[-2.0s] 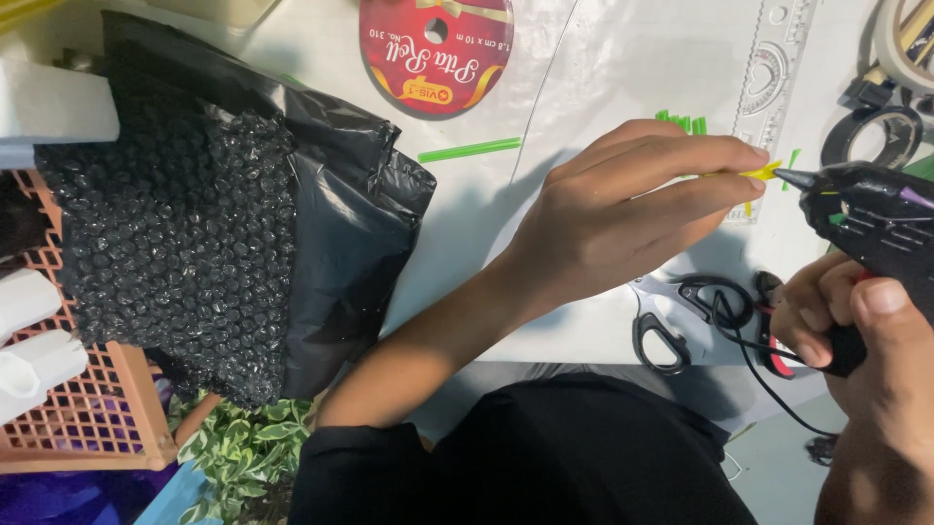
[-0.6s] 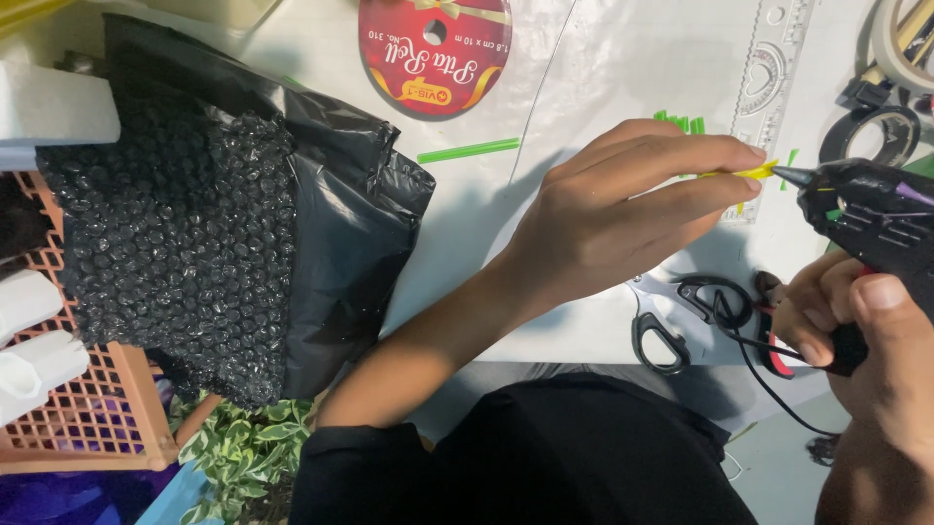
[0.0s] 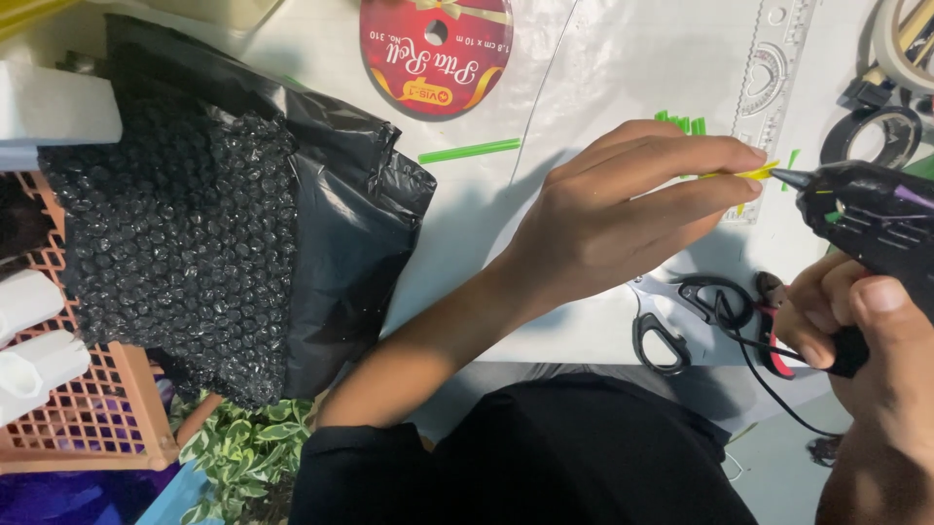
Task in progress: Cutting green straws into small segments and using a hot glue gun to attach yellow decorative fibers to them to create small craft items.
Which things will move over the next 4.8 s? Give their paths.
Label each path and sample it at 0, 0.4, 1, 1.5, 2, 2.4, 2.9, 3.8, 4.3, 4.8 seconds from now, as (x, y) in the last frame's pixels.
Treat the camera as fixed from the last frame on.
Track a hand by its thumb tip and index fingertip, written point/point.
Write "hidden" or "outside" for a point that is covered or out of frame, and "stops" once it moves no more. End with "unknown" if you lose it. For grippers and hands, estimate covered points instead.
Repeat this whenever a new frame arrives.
right hand: (864, 283)/(849, 330) (861, 283)/(855, 330) (863, 288)/(864, 339) (862, 280)/(857, 331) (864, 278)/(859, 328) (875, 284)/(886, 335) (863, 279)/(870, 334) stops

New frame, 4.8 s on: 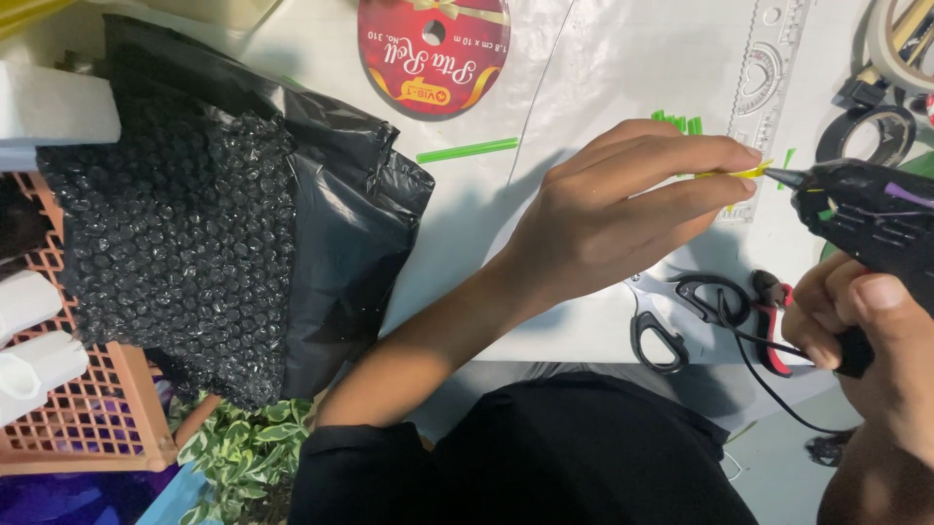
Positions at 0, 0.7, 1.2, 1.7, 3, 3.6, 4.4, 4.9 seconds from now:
right hand: (859, 278)/(864, 331) (860, 275)/(861, 331) (864, 278)/(863, 330) (865, 282)/(871, 335) (879, 281)/(893, 335) (873, 276)/(872, 329) (875, 285)/(883, 335) (867, 275)/(889, 334)

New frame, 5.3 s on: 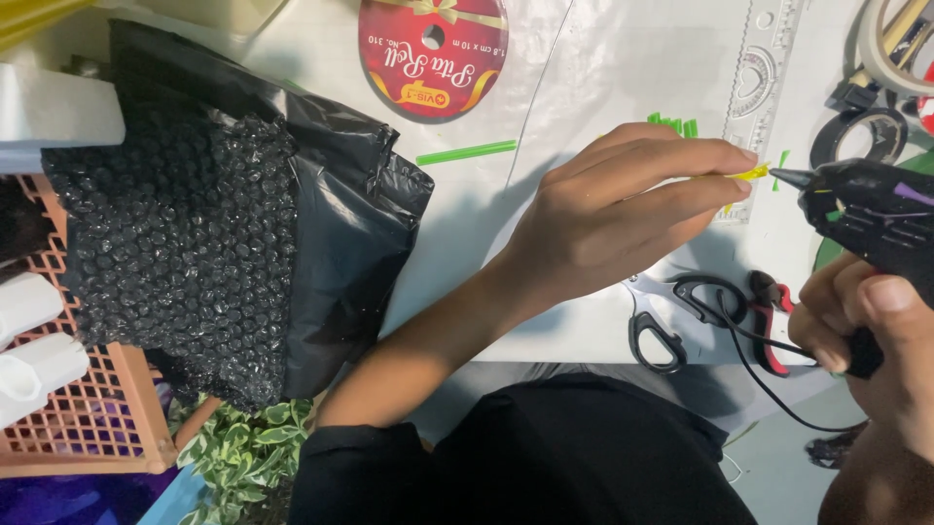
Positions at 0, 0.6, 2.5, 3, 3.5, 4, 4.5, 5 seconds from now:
black hot glue gun: (879, 217) (873, 217) hidden hidden (873, 189) (873, 194) (875, 199) (888, 199)
yellow fringed straw piece: (750, 174) (749, 172) (736, 165) stops

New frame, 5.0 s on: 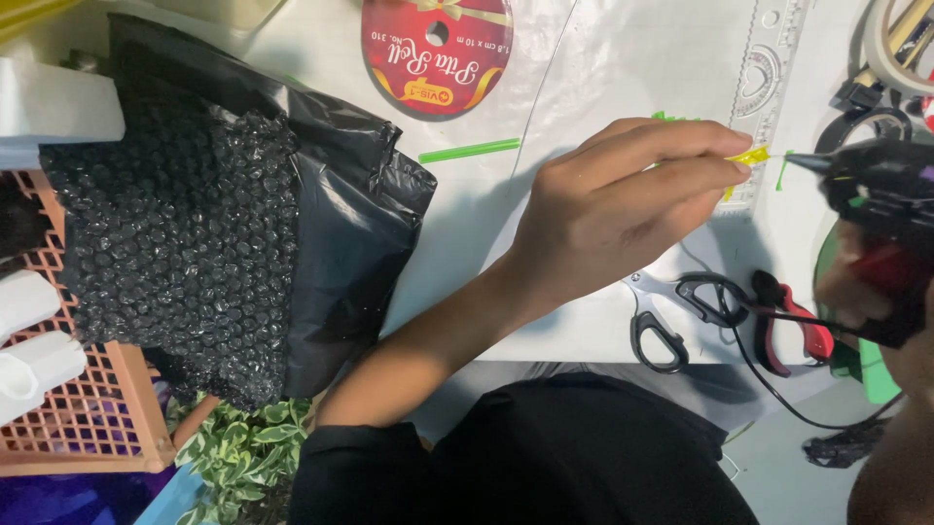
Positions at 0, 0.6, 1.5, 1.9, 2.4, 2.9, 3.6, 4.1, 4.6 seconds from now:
right hand: (927, 284)/(850, 258) (923, 266)/(827, 241) (929, 282)/(835, 259) (930, 278)/(844, 261) (930, 259)/(834, 255) (932, 290)/(845, 268) outside/(847, 268) outside/(836, 262) outside/(835, 263)

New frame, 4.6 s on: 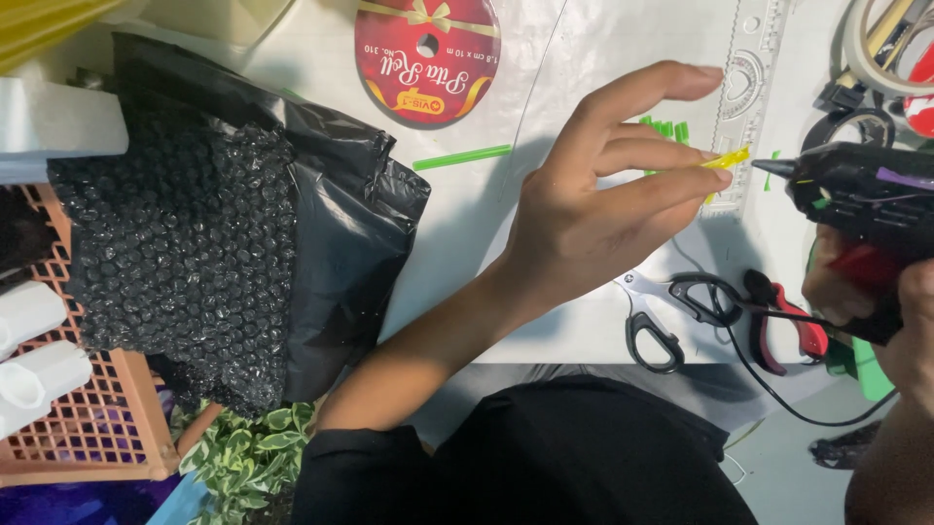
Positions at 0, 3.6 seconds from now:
yellow fringed straw piece: (730, 159) (746, 206)
left hand: (698, 173)/(722, 188) (726, 222)/(744, 220)
right hand: (921, 273)/(824, 259) (909, 250)/(880, 238)

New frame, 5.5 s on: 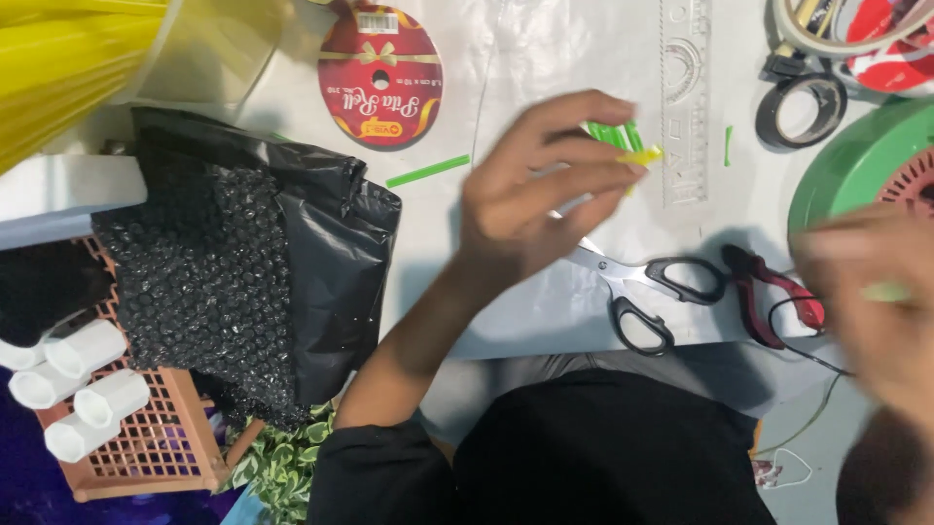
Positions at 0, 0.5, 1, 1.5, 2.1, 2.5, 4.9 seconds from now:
yellow fringed straw piece: (642, 156) (568, 95) (487, 64) (494, 62) (511, 73) (530, 86) (663, 234)
thin metal wire: (480, 96) (480, 96) (480, 96) (480, 96) (503, 18) (581, 24) (732, 231)
left hand: (634, 182)/(640, 167) (561, 114)/(558, 111) (481, 81)/(473, 85) (480, 89)/(480, 87) (494, 90)/(497, 90) (517, 103)/(511, 104) (638, 245)/(643, 250)
right hand: (766, 250)/(752, 259) (828, 190)/(848, 174) (524, 118)/(534, 108) (513, 89)/(525, 93) (534, 71)/(542, 69) (613, 32)/(615, 30) (821, 237)/(798, 223)

